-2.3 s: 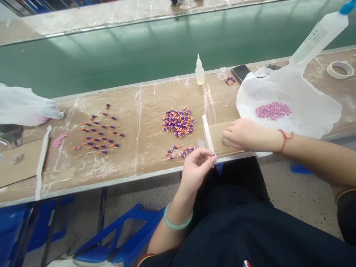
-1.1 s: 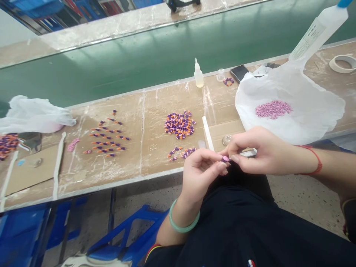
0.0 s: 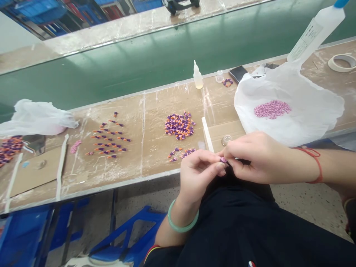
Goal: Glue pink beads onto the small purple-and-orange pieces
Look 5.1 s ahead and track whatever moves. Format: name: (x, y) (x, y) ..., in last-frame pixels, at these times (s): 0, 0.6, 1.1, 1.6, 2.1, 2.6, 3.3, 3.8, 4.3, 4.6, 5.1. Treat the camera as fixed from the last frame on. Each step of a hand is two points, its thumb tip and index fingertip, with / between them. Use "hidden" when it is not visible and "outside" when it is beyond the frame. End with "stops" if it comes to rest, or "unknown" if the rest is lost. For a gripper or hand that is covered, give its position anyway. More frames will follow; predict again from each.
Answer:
small purple-and-orange piece: (223, 161) (220, 155) (210, 155) (177, 137) hidden hidden hidden hidden hidden hidden hidden
small purple-and-orange piece: hidden hidden hidden hidden hidden (181, 149) (196, 161) (227, 168) (237, 146) (234, 146) (240, 154)
tiny pink bead: hidden hidden hidden hidden hidden hidden (272, 116) (256, 133) (238, 143) (235, 144) (243, 153)
left hand: (227, 165)/(218, 164) (223, 160)/(217, 160) (210, 155)/(208, 156) (175, 140)/(176, 140) (174, 137)/(177, 134) (187, 149)/(182, 153) (200, 159)/(196, 163) (235, 169)/(229, 173) (239, 147)/(238, 148) (234, 144)/(233, 153) (239, 152)/(237, 159)
right hand: (229, 159)/(232, 168) (228, 155)/(229, 162) (257, 131)/(249, 132) (268, 124)/(262, 126) (281, 114)/(276, 115) (272, 118)/(271, 122) (271, 115)/(275, 117) (255, 131)/(257, 132) (241, 145)/(242, 147) (237, 145)/(234, 146) (246, 152)/(249, 158)

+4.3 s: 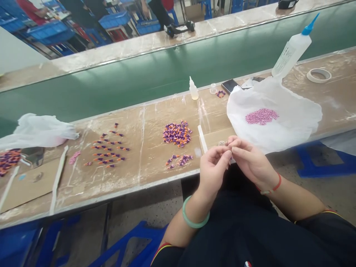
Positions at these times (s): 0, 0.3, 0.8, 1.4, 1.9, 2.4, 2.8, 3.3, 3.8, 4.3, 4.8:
small purple-and-orange piece: (229, 151) (227, 151) (232, 158) (233, 163) (236, 166) (227, 165) (216, 160) (207, 161) (210, 160) (217, 164) (219, 164)
tiny pink bead: (229, 147) (227, 148) (234, 156) (235, 156) (238, 161) hidden hidden hidden hidden (218, 162) (219, 162)
left hand: (231, 151)/(231, 153) (226, 149)/(226, 157) (232, 156)/(230, 163) (234, 155)/(230, 163) (238, 158)/(232, 167) (233, 162)/(233, 171) (217, 158)/(217, 161) (210, 162)/(208, 162) (213, 162)/(208, 163) (218, 167)/(214, 166) (220, 170)/(216, 167)
right hand: (232, 149)/(233, 150) (229, 149)/(226, 151) (237, 155)/(240, 161) (239, 154)/(240, 160) (244, 161)/(240, 168) (240, 162)/(243, 167) (234, 151)/(239, 156) (223, 146)/(228, 147) (220, 147)/(225, 150) (225, 162)/(228, 165) (228, 165)/(226, 169)

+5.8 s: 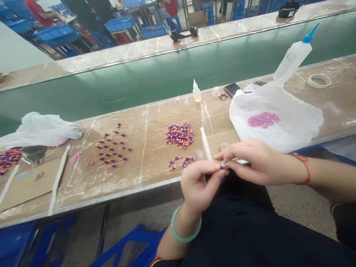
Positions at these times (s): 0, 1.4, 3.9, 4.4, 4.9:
left hand: (224, 172)/(222, 170) (226, 167)/(222, 167) (239, 169)/(233, 169) unknown
right hand: (229, 164)/(228, 169) (231, 165)/(233, 172) (238, 171)/(234, 175) (260, 132)/(259, 130) (256, 128)/(259, 126)

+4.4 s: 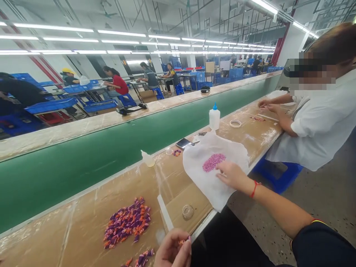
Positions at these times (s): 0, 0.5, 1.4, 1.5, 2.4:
small purple-and-orange piece: hidden (189, 244) (187, 244) (187, 244) (200, 216)
tiny pink bead: hidden hidden (219, 161) (218, 161) (201, 196)
right hand: (216, 175)/(215, 173) (214, 170)/(216, 167) (215, 160)/(220, 162) (215, 161)/(219, 161) (205, 196)/(209, 198)

